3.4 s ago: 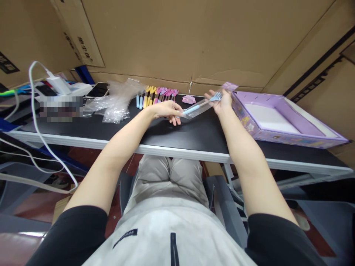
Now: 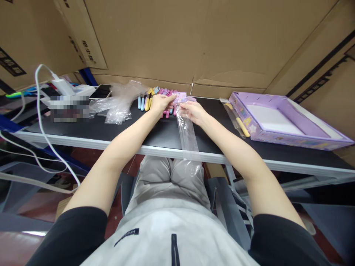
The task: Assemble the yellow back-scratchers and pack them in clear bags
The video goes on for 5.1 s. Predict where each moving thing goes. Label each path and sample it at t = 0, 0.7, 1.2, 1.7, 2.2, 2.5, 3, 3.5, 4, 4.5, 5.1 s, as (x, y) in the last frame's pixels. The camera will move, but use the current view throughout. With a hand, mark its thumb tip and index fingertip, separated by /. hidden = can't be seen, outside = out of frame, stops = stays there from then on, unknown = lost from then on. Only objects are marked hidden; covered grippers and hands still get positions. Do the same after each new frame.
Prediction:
clear plastic bag: (187, 133) (182, 134) (172, 137) (159, 136) (164, 132) (164, 129) (164, 123) (167, 123) (179, 101) (127, 90) (127, 95)
pink label card: (181, 98) (179, 100) (181, 105) (181, 109) (188, 102) (202, 95) (191, 97) (190, 98) hidden hidden hidden
left hand: (181, 93)/(172, 101) (177, 99)/(175, 95) (178, 103)/(179, 100) (180, 104)/(179, 101) (184, 106)/(182, 105) unknown
right hand: (179, 106)/(180, 104) (183, 98)/(182, 97) (186, 100)/(184, 100) (180, 105)/(185, 105) (190, 102)/(189, 101) (202, 96)/(205, 95) (194, 95)/(194, 94) (191, 88)/(193, 87) (188, 91)/(192, 94) (196, 90)/(199, 90) (232, 104)/(230, 102)

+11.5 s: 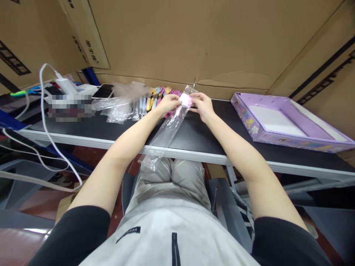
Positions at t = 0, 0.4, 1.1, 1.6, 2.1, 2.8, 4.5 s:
clear plastic bag: (168, 129) (165, 131) (167, 133) (170, 115) (122, 101) (125, 107) hidden
pink label card: (186, 100) (188, 102) (202, 96) (197, 95) (191, 99) hidden hidden
stack of pink label cards: (191, 100) (191, 100) (191, 100) (191, 100) (190, 101) (190, 101) (203, 103)
left hand: (181, 103)/(182, 102) (182, 105)/(182, 105) (181, 105)/(180, 101) (167, 94)/(166, 83) (128, 79)/(131, 70) (130, 89)/(128, 84) unknown
right hand: (188, 98)/(191, 96) (190, 98)/(193, 98) (202, 99)/(205, 96) (201, 95)/(197, 92) (187, 104)/(190, 97) (187, 105)/(189, 103) (200, 105)/(205, 103)

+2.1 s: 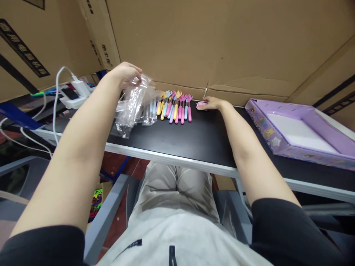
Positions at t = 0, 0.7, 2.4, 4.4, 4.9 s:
clear plastic bag: (133, 105) (134, 110) hidden (119, 111) (119, 112)
stack of pink label cards: (201, 106) (202, 107) (215, 109) (237, 115) (241, 115)
pile of clear plastic bags: (135, 109) (135, 109) hidden (129, 105) (127, 105)
left hand: (140, 83)/(144, 74) (141, 93)/(139, 87) unknown
right hand: (197, 110)/(200, 102) (196, 111)/(199, 108) (211, 111)/(215, 108) (232, 114)/(240, 112) (229, 110)/(238, 106)

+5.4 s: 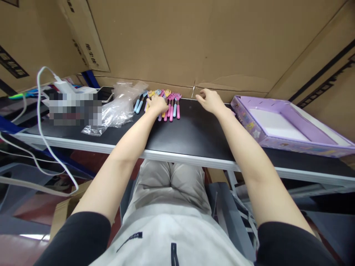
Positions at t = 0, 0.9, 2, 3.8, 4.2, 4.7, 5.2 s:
yellow back-scratcher: (165, 104) (181, 103) (190, 102) (192, 101) (192, 101) (195, 105) (197, 100)
left hand: (168, 107)/(163, 101) (172, 104)/(173, 104) (182, 104)/(180, 104) unknown
right hand: (196, 96)/(197, 94) (193, 104)/(190, 96) (184, 102)/(182, 104) (200, 101)/(195, 99) (198, 101)/(195, 101) (186, 105)/(184, 107) (185, 99)/(188, 103)

